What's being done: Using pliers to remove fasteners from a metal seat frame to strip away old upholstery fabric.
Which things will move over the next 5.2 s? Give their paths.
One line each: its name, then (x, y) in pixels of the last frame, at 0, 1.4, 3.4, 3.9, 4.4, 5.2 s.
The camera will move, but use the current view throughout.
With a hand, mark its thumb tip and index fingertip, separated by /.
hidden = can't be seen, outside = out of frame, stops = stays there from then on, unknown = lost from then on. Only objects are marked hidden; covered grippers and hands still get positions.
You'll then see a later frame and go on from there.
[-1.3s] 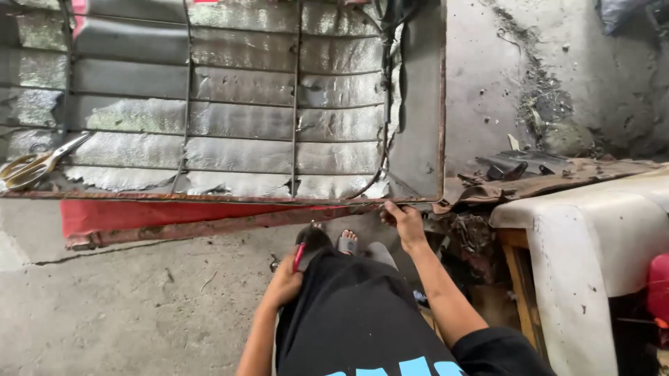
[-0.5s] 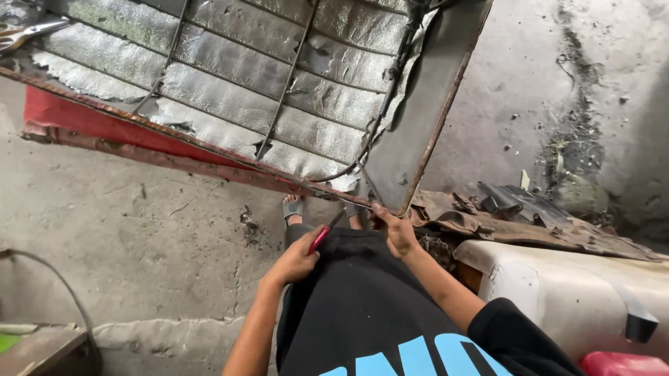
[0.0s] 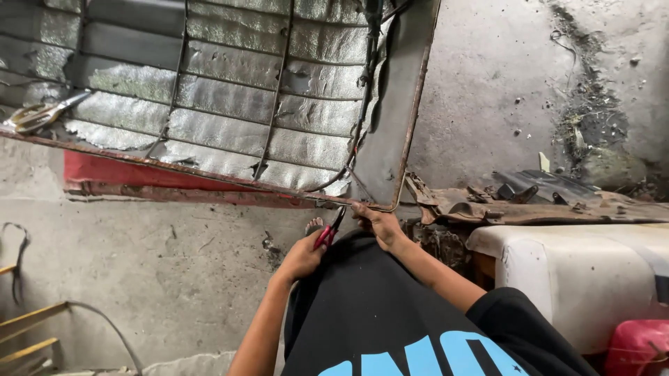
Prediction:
red-handled pliers: (330, 231) (323, 221) (267, 143) stops
brass-handled scissors: (47, 112) (47, 112) hidden (123, 122) (263, 197) (310, 204)
metal seat frame with silver padding: (193, 63) (169, 75) (107, 55) (102, 49) (162, 61) (189, 69)
right hand: (352, 205)/(357, 212) (345, 206)/(351, 216) (377, 211)/(383, 227) (373, 195)/(363, 204) (365, 210)/(370, 210) (360, 212)/(357, 217)

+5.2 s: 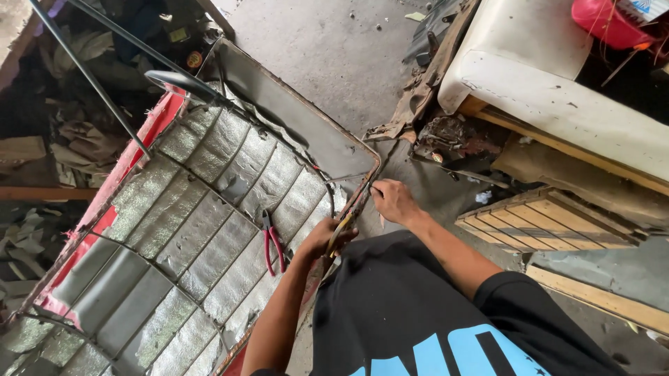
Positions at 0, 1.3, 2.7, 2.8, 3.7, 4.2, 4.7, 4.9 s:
red-handled pliers: (272, 242) (272, 242) (278, 228) (294, 224) (389, 179) (389, 164) (383, 157) (384, 158)
brass-handled scissors: (340, 230) (276, 235) (229, 219) stops
metal seat frame with silver padding: (172, 266) (165, 271) (182, 268) (179, 270) (187, 264) stops
left hand: (357, 235)/(346, 242) (299, 248)/(288, 259) (299, 236)/(291, 230) (310, 222)/(311, 216) (399, 166)/(391, 173) (392, 151)/(392, 147) (377, 145)/(385, 148) (378, 147)/(386, 149)
right hand: (371, 191)/(375, 197) (372, 153)/(370, 152) (349, 136)/(345, 135) (349, 135)/(346, 135) (352, 135)/(355, 137) (351, 132)/(339, 131) (350, 131)/(341, 131) (350, 131)/(343, 135)

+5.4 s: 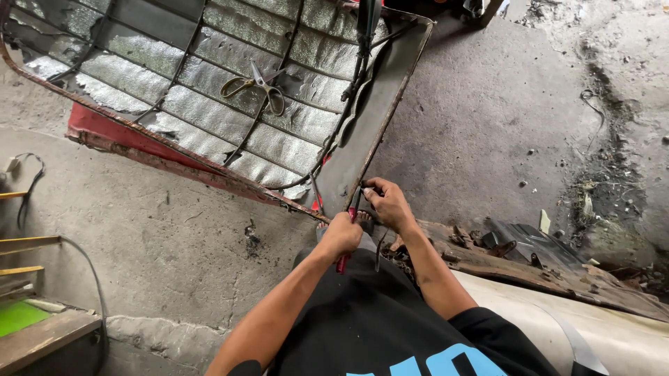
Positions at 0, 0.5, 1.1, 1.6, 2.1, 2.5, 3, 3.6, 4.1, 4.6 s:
red-handled pliers: (350, 221) (349, 212) (334, 221) (339, 210) (369, 185) (360, 203) (385, 190) (374, 179) (374, 185) (375, 173)
left hand: (358, 219)/(359, 231) (344, 223)/(339, 224) (343, 234)/(349, 215) (343, 219)/(349, 215) (371, 200)/(371, 201) (363, 210)/(358, 204) (393, 206)/(385, 178) (383, 189)/(371, 158) (380, 194)/(375, 190) (381, 185)/(374, 194)
right hand: (367, 189)/(360, 186) (372, 195)/(365, 191) (404, 164)/(396, 169) (389, 146)/(389, 150) (391, 156)/(387, 151) (486, 122)/(478, 123) (451, 141)/(442, 145) (387, 153)/(384, 154) (385, 152)/(382, 152) (380, 156)/(377, 153)

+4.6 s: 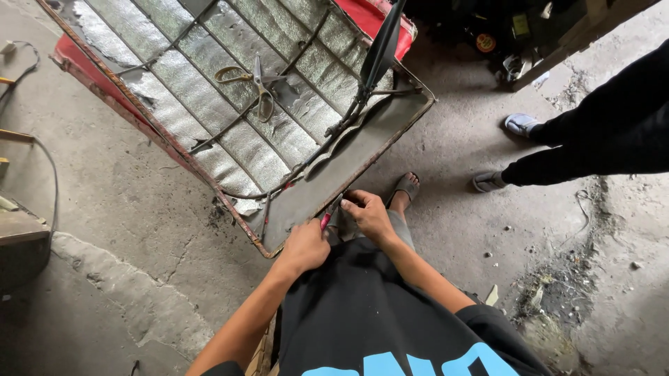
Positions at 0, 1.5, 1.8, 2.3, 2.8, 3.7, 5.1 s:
red-handled pliers: (327, 217) (324, 210) (322, 212) (341, 206) (353, 194) (351, 187) (365, 180)
left hand: (326, 232)/(320, 235) (314, 233)/(314, 225) (316, 231)/(316, 227) (343, 216)/(339, 219) (355, 203)/(349, 205) (351, 198)/(350, 203) (370, 185)/(369, 188)
right hand: (341, 200)/(341, 194) (355, 193)/(350, 201) (370, 194)/(370, 196) (374, 174)/(370, 170) (371, 172)/(373, 165) (376, 154)/(373, 161) (401, 149)/(393, 150)

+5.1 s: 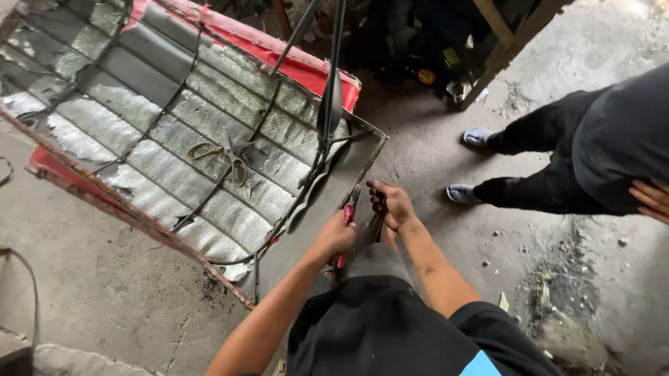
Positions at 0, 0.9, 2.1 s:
red-handled pliers: (348, 217) (389, 178) (387, 172)
metal seat frame with silver padding: (172, 110) (171, 117) (182, 128)
left hand: (353, 221)/(353, 224) (396, 184)/(396, 188) (399, 178)/(394, 175)
right hand: (374, 181)/(368, 184) (387, 137)/(382, 142) (382, 141)/(382, 148)

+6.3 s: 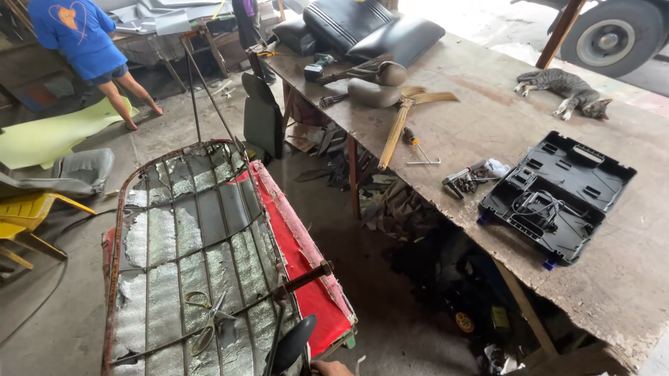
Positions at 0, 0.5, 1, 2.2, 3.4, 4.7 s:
red-handled pliers: hidden hidden (315, 361) (316, 110) outside outside
metal seat frame with silver padding: hidden hidden (186, 277) (180, 267) (190, 273) (195, 266)

